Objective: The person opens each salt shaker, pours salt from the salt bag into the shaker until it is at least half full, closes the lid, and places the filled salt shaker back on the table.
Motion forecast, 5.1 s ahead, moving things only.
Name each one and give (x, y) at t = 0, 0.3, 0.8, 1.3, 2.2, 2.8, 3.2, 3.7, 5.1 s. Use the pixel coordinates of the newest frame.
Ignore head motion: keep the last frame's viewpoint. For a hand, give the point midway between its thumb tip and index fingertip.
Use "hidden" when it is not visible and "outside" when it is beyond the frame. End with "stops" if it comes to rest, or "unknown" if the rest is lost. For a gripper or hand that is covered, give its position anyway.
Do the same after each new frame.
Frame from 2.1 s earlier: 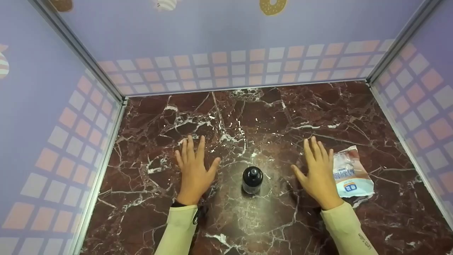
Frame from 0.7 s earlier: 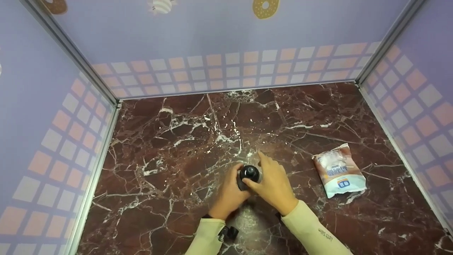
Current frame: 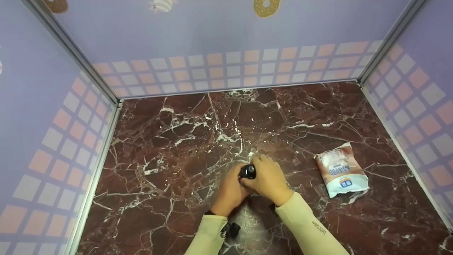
right hand: (244, 171) (244, 172) (245, 171) (246, 165) (250, 165) (251, 164) (250, 164) (248, 165) (253, 163)

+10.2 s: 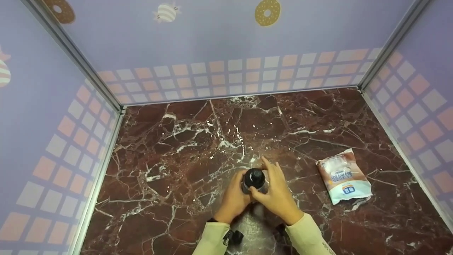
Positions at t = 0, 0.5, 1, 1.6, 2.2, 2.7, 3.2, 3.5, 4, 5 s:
black salt shaker lid: (255, 178) (270, 171) (285, 158) (288, 150) (289, 146) (291, 141) stops
right hand: (255, 170) (268, 166) (282, 155) (284, 147) (286, 142) stops

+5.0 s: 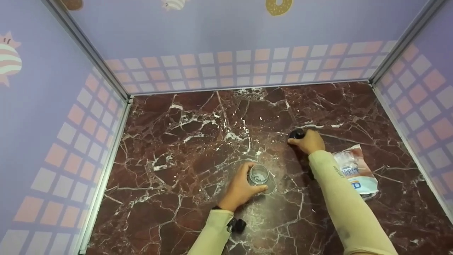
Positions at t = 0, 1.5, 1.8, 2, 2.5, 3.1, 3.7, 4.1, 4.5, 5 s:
printed salt bag: (355, 171) (347, 172) (347, 171) (345, 172) (332, 170) (320, 169) (308, 174) (307, 175) (307, 176) (302, 179)
left hand: (259, 172) (259, 173) (260, 173) (260, 172) (260, 173) (260, 173) (257, 172) (253, 176) (249, 175) (240, 179)
right hand: (294, 134) (366, 176) (364, 174) (361, 172) (341, 166) (330, 166) (319, 172) (318, 177) (319, 178) (308, 183)

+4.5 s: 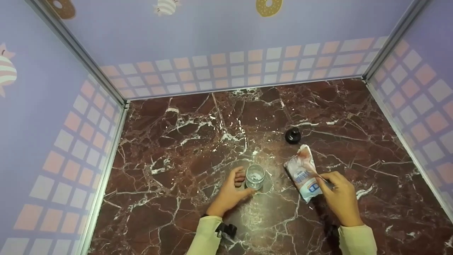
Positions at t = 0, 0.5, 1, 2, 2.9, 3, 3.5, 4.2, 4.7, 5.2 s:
printed salt bag: (303, 174) (298, 176) (285, 180) (281, 179) (285, 187) (284, 187) (288, 188) (292, 169) (289, 163) (285, 161)
left hand: (246, 175) (236, 179) (278, 193) (272, 185) (272, 187) (272, 187) (244, 189) (249, 170) (254, 172) (254, 173)
right hand: (314, 175) (303, 181) (281, 185) (290, 158) (287, 165) (287, 166) (296, 167) (304, 150) (298, 141) (295, 143)

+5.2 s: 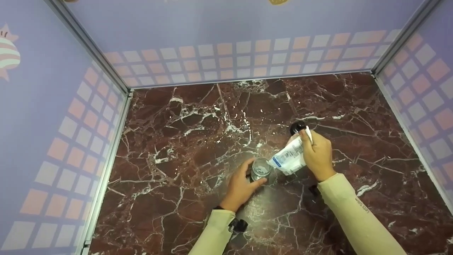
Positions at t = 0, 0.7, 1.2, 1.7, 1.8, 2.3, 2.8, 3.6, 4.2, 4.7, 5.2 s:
printed salt bag: (291, 154) (289, 152) (287, 152) (286, 152) (285, 152) (283, 152) (281, 152) stops
right hand: (301, 136) (296, 134) (294, 134) (290, 133) (290, 134) (286, 133) (283, 131) (278, 130) stops

